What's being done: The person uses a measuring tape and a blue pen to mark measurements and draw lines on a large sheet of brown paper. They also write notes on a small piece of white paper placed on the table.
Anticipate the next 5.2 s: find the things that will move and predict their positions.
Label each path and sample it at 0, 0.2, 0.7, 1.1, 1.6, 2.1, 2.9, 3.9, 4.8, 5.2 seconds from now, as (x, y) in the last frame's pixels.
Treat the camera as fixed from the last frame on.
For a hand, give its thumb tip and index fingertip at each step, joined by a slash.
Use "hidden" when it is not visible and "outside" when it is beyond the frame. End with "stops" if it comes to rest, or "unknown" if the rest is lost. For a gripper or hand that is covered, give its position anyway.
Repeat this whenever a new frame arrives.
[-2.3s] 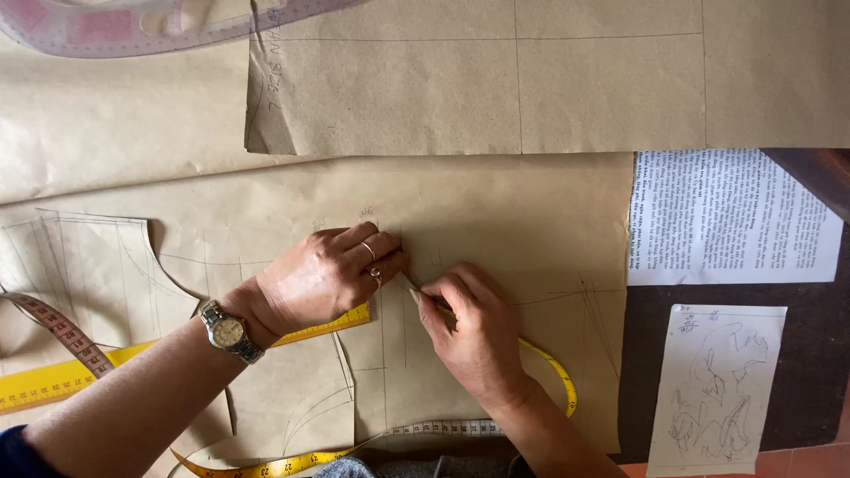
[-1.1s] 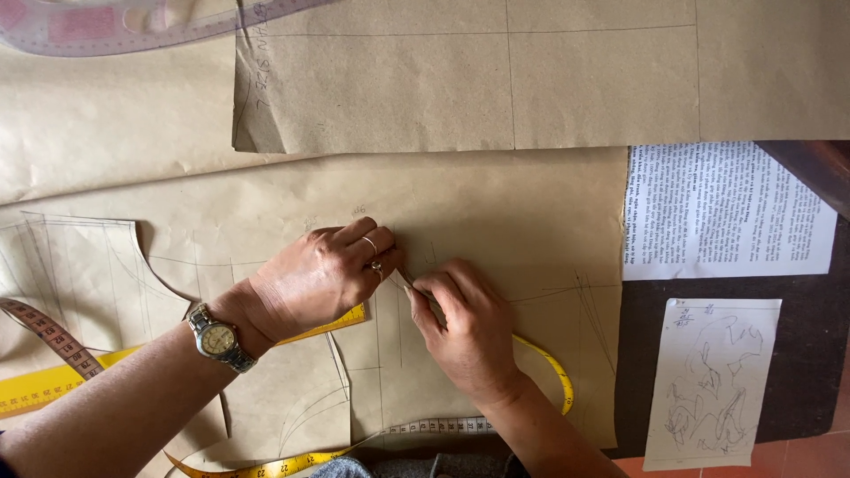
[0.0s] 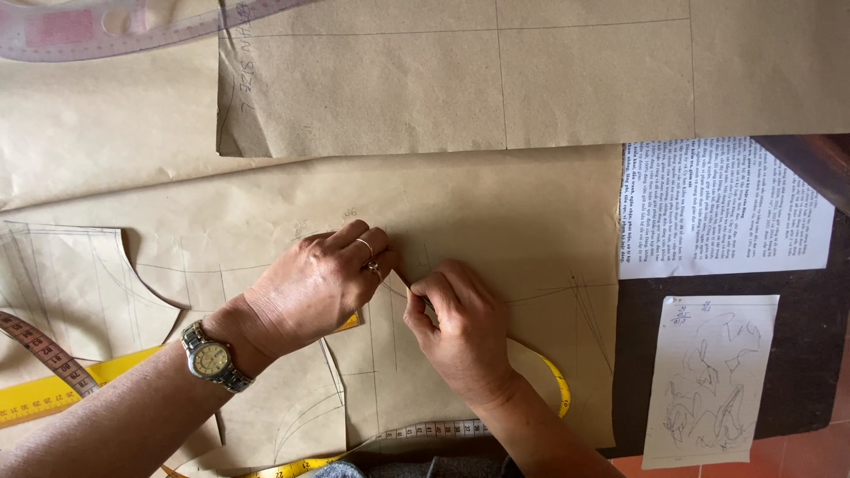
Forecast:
yellow and white measuring tape: (436, 429) (437, 429) (438, 431) (445, 430) (445, 428) (445, 429) stops
left hand: (362, 261)/(374, 267) (383, 254)/(386, 265) (412, 283)/(393, 280) (398, 271)/(409, 269) (399, 271)/(408, 269) (398, 271)/(407, 269) (435, 295)/(424, 302) (434, 287)/(425, 296) (465, 305)/(454, 309) (468, 303)/(461, 303)
right hand: (431, 288)/(428, 307) (427, 286)/(427, 306) (419, 288)/(422, 294) (438, 310)/(446, 310) (454, 298)/(452, 311) (459, 298)/(453, 312) (453, 301)/(451, 308) (483, 304)/(481, 309) stops

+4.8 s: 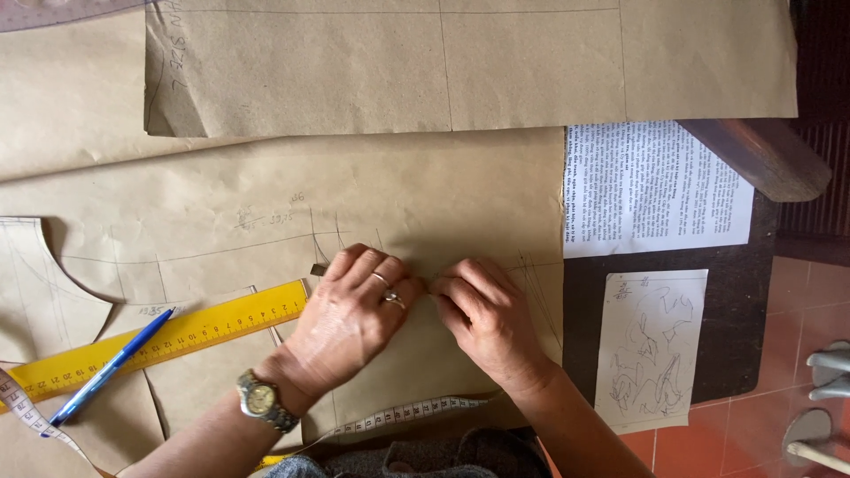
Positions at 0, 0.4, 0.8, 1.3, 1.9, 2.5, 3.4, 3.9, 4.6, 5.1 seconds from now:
yellow and white measuring tape: (405, 413) (404, 413) (412, 409) (417, 406) (418, 405) (426, 401) (436, 373) (435, 373) (475, 346) (485, 339)
left hand: (416, 287)/(406, 292) (420, 286)/(413, 286) (423, 285)/(413, 290) (420, 284)/(415, 290) (422, 283)/(413, 290) (458, 283)/(451, 288) (460, 281)/(458, 284) (460, 281)/(456, 287) (485, 286)/(484, 275) (494, 275)/(490, 280)
right hand: (437, 285)/(435, 293) (437, 287)/(434, 292) (475, 289)/(472, 287) (478, 282)/(479, 286) (477, 281)/(477, 287) (474, 282)/(473, 284) (519, 270)/(514, 273) stops

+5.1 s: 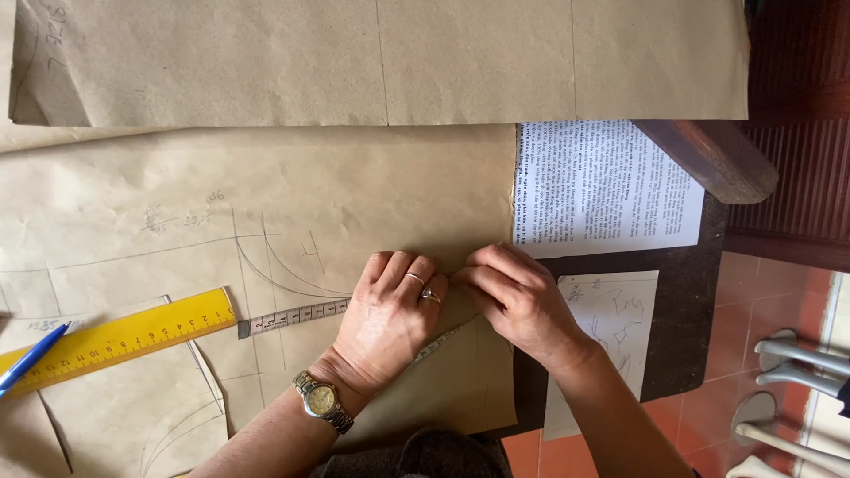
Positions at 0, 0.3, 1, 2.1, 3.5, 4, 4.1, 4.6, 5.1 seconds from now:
yellow and white measuring tape: (428, 349) (439, 344) (447, 334) (449, 332) stops
right hand: (463, 276)/(459, 279) (500, 280)/(493, 281) (510, 270)/(504, 271) stops

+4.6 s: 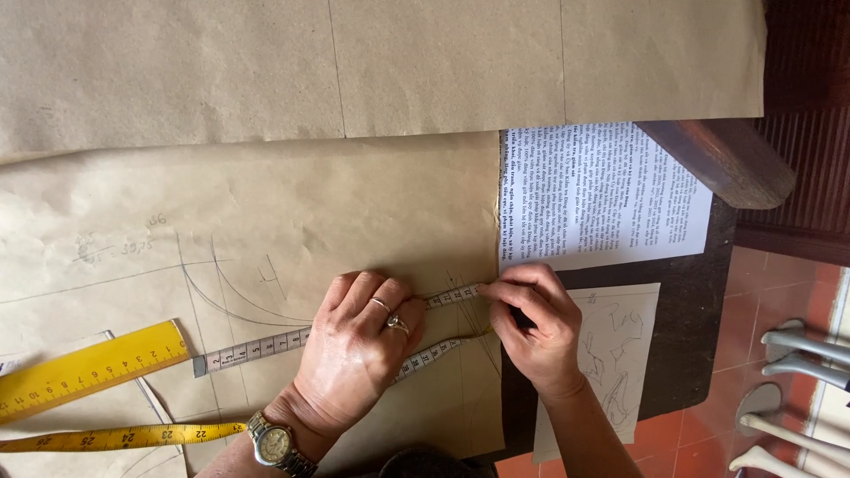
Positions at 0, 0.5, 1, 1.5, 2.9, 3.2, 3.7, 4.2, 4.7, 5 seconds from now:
yellow and white measuring tape: (425, 356) (425, 356) (426, 355) (426, 357) (117, 443) outside (260, 474) (166, 456) (137, 475) (136, 475)
blue pen: (0, 372) (0, 372) (0, 372) (0, 372) (0, 372) outside (510, 211) (464, 301) stops
left hand: (415, 296)/(409, 316) (417, 298)/(412, 313) (419, 296)/(414, 313) (418, 297)/(413, 315) (344, 446)/(340, 447) (319, 462)/(328, 448) (211, 473)/(211, 461) outside/(96, 462) outside/(85, 472) outside/(83, 472)
right hand: (497, 286)/(485, 290) (496, 286)/(483, 287) (496, 285)/(485, 288) (494, 285)/(485, 288) (51, 366)/(49, 392) outside (437, 281)/(437, 284) (394, 330)/(395, 324) (381, 333)/(381, 331) (382, 329)/(385, 325)

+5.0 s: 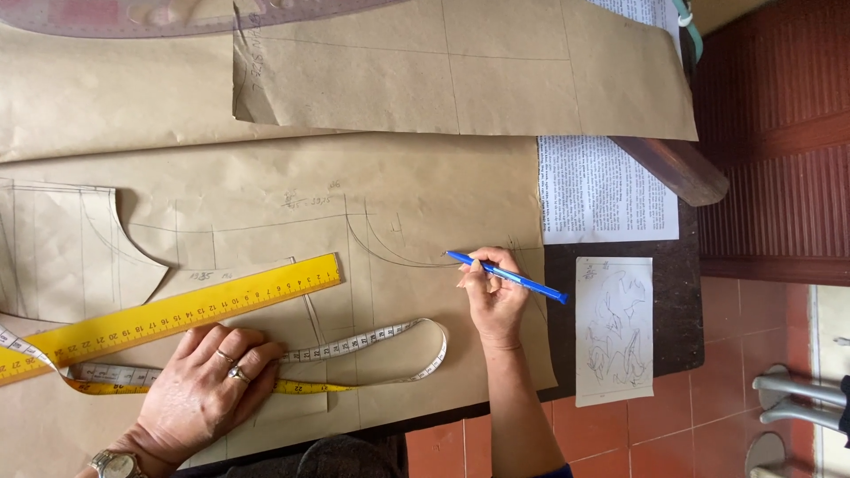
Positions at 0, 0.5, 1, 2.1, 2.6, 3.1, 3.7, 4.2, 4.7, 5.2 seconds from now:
yellow and white measuring tape: (312, 353) (312, 352) (309, 352) (314, 349) (313, 348) (313, 348) (314, 346) (310, 378) (283, 383) (221, 385)
blue pen: (507, 275) (511, 274) (513, 273) (512, 273) (512, 273) (512, 273) (510, 273) (491, 242) (470, 202) (470, 202)
left hand: (278, 359)/(281, 344) (278, 359)/(284, 341) (279, 359)/(283, 341) (283, 355)/(287, 340) (284, 354)/(287, 339) (285, 353)/(288, 338) (285, 352)/(288, 337) (286, 360)/(294, 346) (288, 327)/(273, 337) (135, 335)/(137, 326)
right hand: (473, 263)/(474, 262) (477, 266)/(474, 265) (478, 262)/(478, 260) (477, 263)/(474, 261) (476, 262)/(475, 262) (477, 261)/(475, 261) (474, 264)/(472, 262) (487, 226)/(491, 216) (327, 268)/(325, 228) (311, 349)/(313, 352)

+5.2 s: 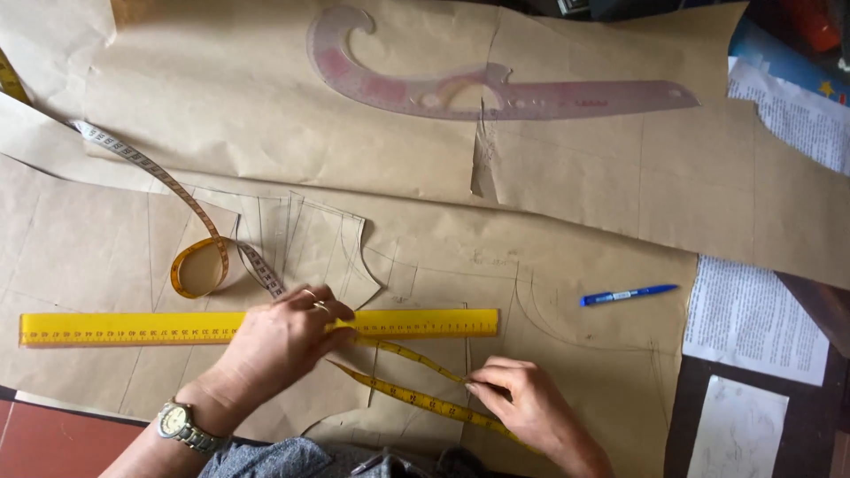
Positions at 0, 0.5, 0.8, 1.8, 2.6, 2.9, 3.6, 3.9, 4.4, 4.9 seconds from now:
yellow and white measuring tape: (398, 393) (427, 414) (422, 413) (291, 308) (288, 294) (282, 293) stops
left hand: (351, 333)/(349, 324) (409, 405)/(419, 365) (387, 375)/(387, 365) (323, 251)/(345, 252) (341, 219)/(360, 228) (341, 214)/(359, 224) (341, 215)/(358, 224) (341, 214)/(357, 225) (342, 212)/(357, 225) (343, 222)/(357, 230)
right hand: (470, 386)/(466, 387) (452, 395)/(453, 389) (474, 390)/(465, 374) (348, 289)/(349, 283) (359, 263)/(358, 265) (356, 262)/(356, 264) (357, 259)/(356, 264) (358, 261)/(356, 264) (358, 259)/(357, 265) (356, 254)/(357, 255)

